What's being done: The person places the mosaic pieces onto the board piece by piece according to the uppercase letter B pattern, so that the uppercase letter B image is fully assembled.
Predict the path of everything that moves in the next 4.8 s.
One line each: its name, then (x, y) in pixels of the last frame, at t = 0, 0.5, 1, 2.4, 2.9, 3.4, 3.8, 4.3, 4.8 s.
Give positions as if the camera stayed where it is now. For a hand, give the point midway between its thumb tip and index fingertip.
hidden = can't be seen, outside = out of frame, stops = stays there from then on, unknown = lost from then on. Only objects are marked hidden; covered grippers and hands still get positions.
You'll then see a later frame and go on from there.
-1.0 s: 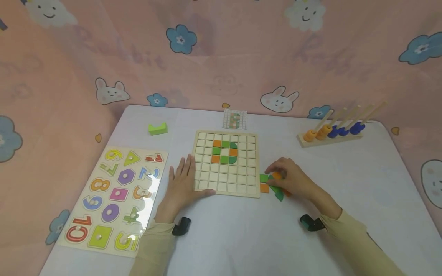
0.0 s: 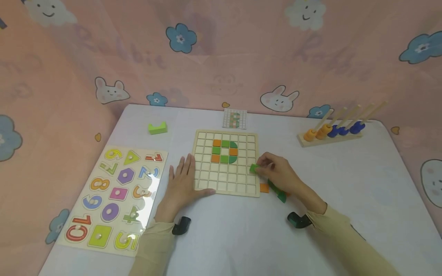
light green square tile: (254, 169) (225, 166) (215, 166) stops
orange square tile: (276, 176) (276, 176) (276, 176) (276, 176) (276, 176) (274, 177) (260, 169) (234, 165) (226, 167)
right hand: (262, 168) (234, 166) (224, 164) (265, 169) (281, 176) (278, 175) (264, 170) (241, 164) (233, 166)

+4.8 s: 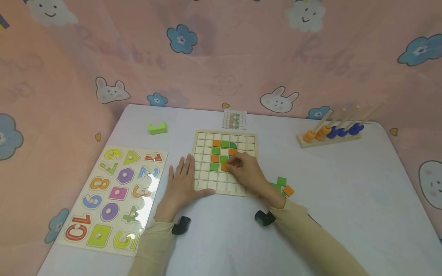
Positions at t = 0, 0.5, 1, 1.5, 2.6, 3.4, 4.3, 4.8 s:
dark green quarter-circle tile: (269, 185) (269, 185) (269, 185) (269, 185) (265, 178) (246, 165) (232, 169) (231, 168)
right hand: (233, 166) (233, 168) (259, 173) (279, 184) (270, 175) (251, 166) (238, 167) (236, 171)

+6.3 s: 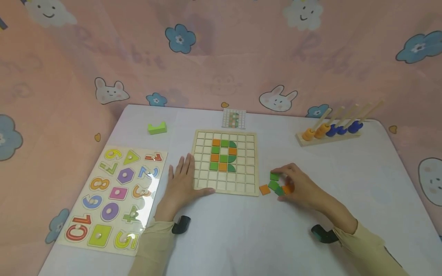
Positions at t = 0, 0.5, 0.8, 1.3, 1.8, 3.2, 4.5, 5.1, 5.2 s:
orange square tile: (288, 189) (285, 188) (282, 183) (256, 176) (222, 174) (213, 175) stops
light green square tile: (274, 186) (274, 186) (274, 186) (274, 186) (274, 186) (274, 186) (274, 186) (274, 186) (267, 179)
right hand: (280, 185) (284, 184) (282, 180) (259, 176) (229, 173) (247, 173) (273, 183) stops

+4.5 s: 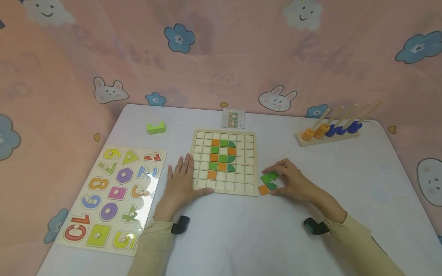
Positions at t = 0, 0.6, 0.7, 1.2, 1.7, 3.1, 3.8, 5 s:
light green square tile: (266, 179) (266, 179) (266, 179) (264, 178) (265, 176) (230, 176) stops
dark green quarter-circle tile: (272, 186) (272, 186) (272, 186) (272, 186) (272, 186) (272, 186) (272, 186) (248, 182)
right hand: (272, 183) (273, 185) (273, 184) (271, 182) (269, 178) (238, 175) (264, 177) (253, 182)

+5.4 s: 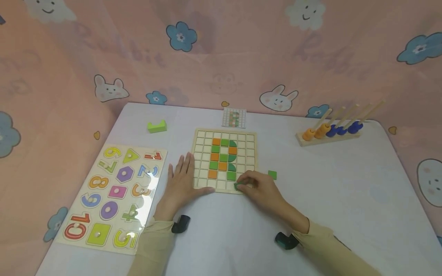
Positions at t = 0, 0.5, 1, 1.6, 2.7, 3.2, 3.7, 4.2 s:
orange square tile: hidden hidden hidden (265, 189) (256, 181) (228, 182) (221, 184) (221, 184)
right hand: (243, 185) (236, 184) (248, 178) (269, 188) (260, 181) (232, 184) (226, 185) (228, 184)

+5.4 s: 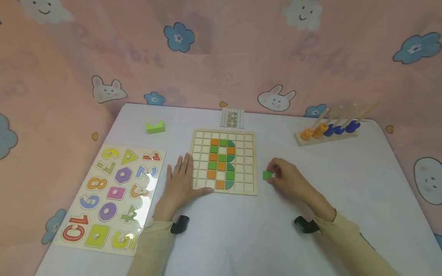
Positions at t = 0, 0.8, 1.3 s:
light green square tile: (267, 176) (229, 175) (210, 181)
right hand: (273, 175) (237, 173) (219, 178)

